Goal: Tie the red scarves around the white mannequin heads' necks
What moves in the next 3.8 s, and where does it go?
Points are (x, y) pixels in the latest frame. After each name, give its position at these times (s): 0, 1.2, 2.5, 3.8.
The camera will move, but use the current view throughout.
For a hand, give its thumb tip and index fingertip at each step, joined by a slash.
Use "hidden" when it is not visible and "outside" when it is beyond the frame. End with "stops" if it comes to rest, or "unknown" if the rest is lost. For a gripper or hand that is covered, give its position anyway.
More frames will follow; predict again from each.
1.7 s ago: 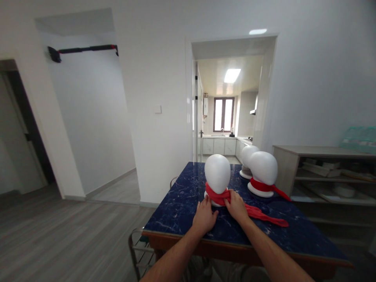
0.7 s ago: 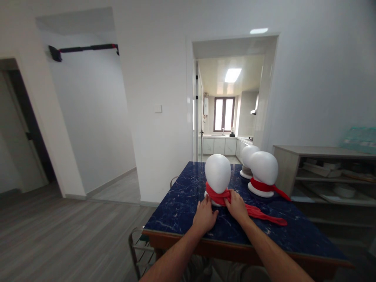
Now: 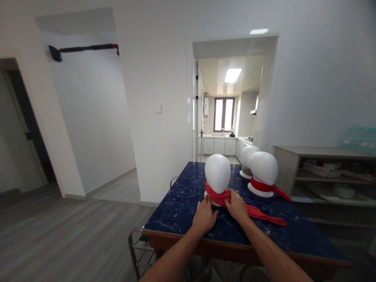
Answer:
coral red scarf: (226, 198) (232, 202) (285, 230) (240, 223)
left hand: (216, 212)/(211, 197) (215, 211)/(211, 197) (202, 217)/(203, 220) (223, 198)/(213, 182)
right hand: (226, 197)/(227, 194) (235, 203)/(237, 205) (320, 190)/(316, 187) (264, 202)/(265, 205)

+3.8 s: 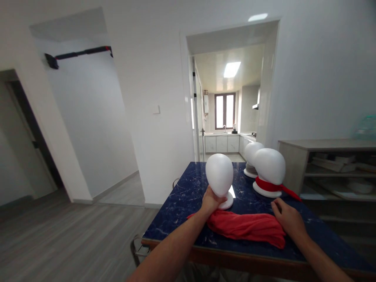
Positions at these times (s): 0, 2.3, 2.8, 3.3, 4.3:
white mannequin head: (219, 178) (189, 158) stops
white mannequin head: (269, 170) hidden hidden (219, 173) (219, 174)
coral red scarf: (247, 226) (244, 227) (238, 227) stops
bright red scarf: (272, 186) hidden hidden (249, 194) (237, 193)
left hand: (227, 200)/(216, 183) (226, 210)/(230, 206) (204, 186)/(204, 186) (213, 202)/(211, 185) (218, 199)/(209, 181)

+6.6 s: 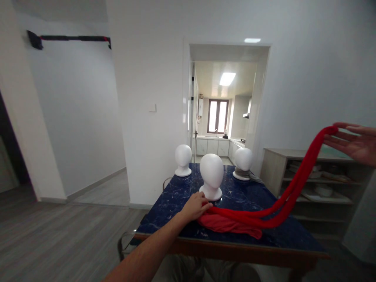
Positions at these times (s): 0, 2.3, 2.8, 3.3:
white mannequin head: (211, 175) (173, 167) stops
bright red scarf: (282, 211) (227, 212) stops
left hand: (212, 205)/(210, 207) (178, 181)/(170, 174) unknown
right hand: (355, 125)/(325, 131) (258, 200)/(259, 196) stops

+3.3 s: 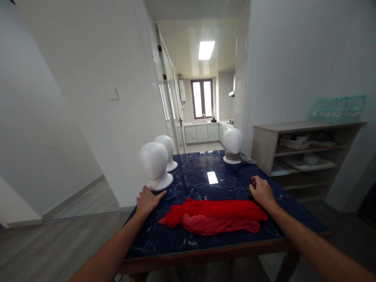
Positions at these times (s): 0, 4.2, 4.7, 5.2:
white mannequin head: (233, 144) (233, 144) (233, 144) (206, 163)
gray scarf: (234, 156) (246, 207) (235, 207) (225, 218)
left hand: (165, 190)/(146, 186) (195, 192)/(191, 181) (207, 187)/(200, 174) (214, 183)/(203, 170)
right hand: (252, 185)/(252, 181) (258, 140)/(260, 138) (196, 218)/(188, 210) (258, 182)/(257, 186)

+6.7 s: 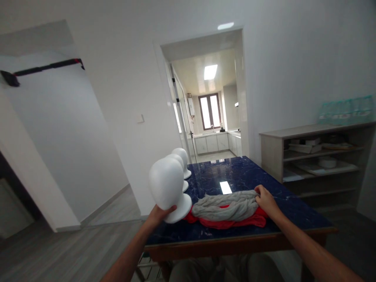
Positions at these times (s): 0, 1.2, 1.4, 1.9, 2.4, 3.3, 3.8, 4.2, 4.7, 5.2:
white mannequin head: (168, 186) (161, 193) stops
coral red scarf: (223, 225) (223, 225) (237, 222) hidden hidden hidden hidden hidden hidden hidden
bright red scarf: (247, 220) (247, 220) (249, 218) (230, 177) (218, 184) (201, 193) stops
gray scarf: (226, 207) (226, 207) (230, 205) (210, 185) (205, 182) (196, 179) stops
left hand: (177, 204)/(171, 194) (196, 241)/(200, 216) (230, 234)/(238, 218) (233, 186)/(230, 182) unknown
right hand: (258, 197)/(255, 192) (259, 197)/(256, 191) (258, 196)/(255, 190) (261, 193)/(263, 188) (259, 194)/(262, 190) stops

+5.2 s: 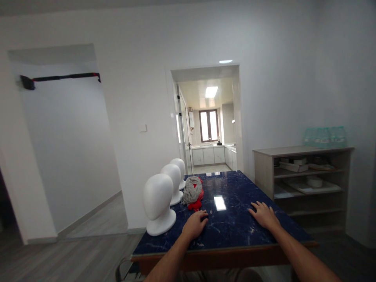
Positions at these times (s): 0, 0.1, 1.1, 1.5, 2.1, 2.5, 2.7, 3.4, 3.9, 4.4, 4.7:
white mannequin head: (159, 201) (159, 201) (159, 200) (158, 200) (189, 196) (217, 192) stops
left hand: (207, 220)/(209, 215) (207, 220)/(209, 215) (161, 220)/(150, 208) (164, 218)/(156, 209) (196, 215)/(187, 204) (222, 212)/(212, 199) (223, 213)/(213, 199) stops

